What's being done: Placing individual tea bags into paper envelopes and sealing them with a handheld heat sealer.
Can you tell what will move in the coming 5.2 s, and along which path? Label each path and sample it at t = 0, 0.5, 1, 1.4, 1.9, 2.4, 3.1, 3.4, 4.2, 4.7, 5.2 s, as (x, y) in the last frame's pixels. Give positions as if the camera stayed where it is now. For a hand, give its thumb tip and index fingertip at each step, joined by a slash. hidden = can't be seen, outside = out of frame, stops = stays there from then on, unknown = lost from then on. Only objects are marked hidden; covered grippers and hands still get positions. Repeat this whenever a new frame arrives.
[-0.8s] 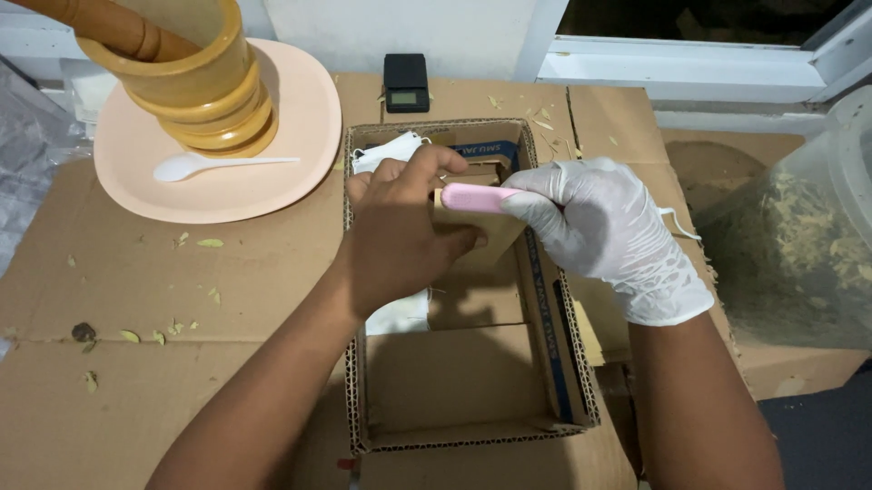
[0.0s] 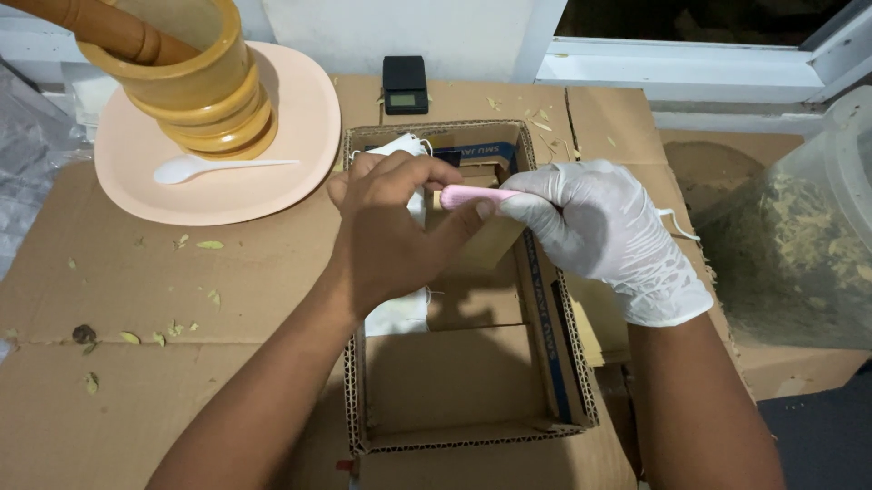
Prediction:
brown paper envelope: (485, 241) (490, 239) (491, 237) (488, 237) (491, 239) (486, 245) (480, 253) stops
left hand: (488, 214)/(458, 191) (491, 236)/(465, 178) (485, 225)/(460, 199) (480, 232)/(463, 196) (487, 235)/(463, 202) (489, 214)/(463, 201) (479, 205)/(469, 205) (477, 207)/(466, 204) (478, 208)/(465, 206) (472, 237)/(466, 174) (479, 215)/(478, 193)
right hand: (499, 201)/(480, 189) (489, 199)/(466, 193) (494, 198)/(466, 195) (495, 198)/(466, 200) (497, 199)/(467, 205) (498, 199)/(511, 227) (496, 201)/(486, 208) (494, 200)/(485, 204) (495, 202)/(492, 216) (494, 201)/(489, 218) (496, 210)/(484, 208)

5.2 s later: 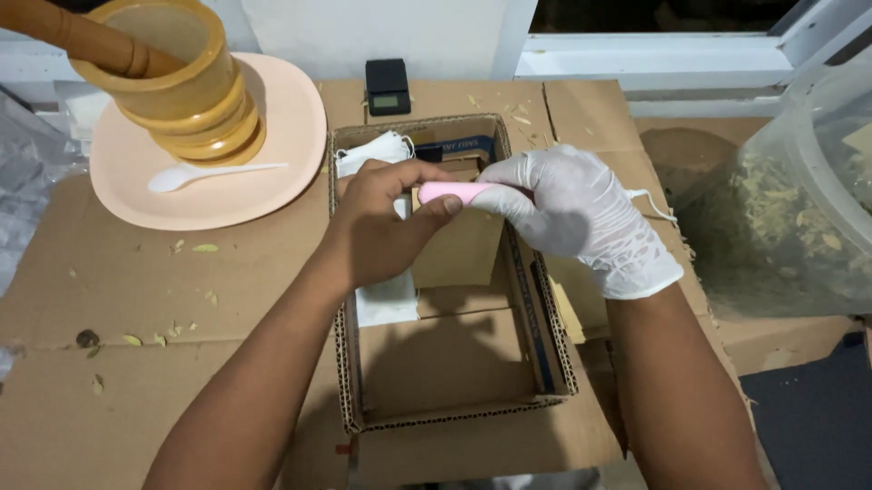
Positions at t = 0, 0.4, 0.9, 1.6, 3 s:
pink handheld heat sealer: (469, 193) (471, 196) (484, 195) (497, 186) (473, 182)
brown paper envelope: (458, 242) (458, 245) (464, 237) (464, 244) (404, 232)
left hand: (458, 201)/(456, 181) (457, 208)/(457, 187) (451, 238)/(453, 160) (446, 238)/(452, 164) (379, 230)/(354, 184)
right hand: (472, 195)/(462, 194) (474, 196)/(463, 194) (475, 195)/(461, 183) (496, 198)/(486, 165) (475, 203)/(472, 164)

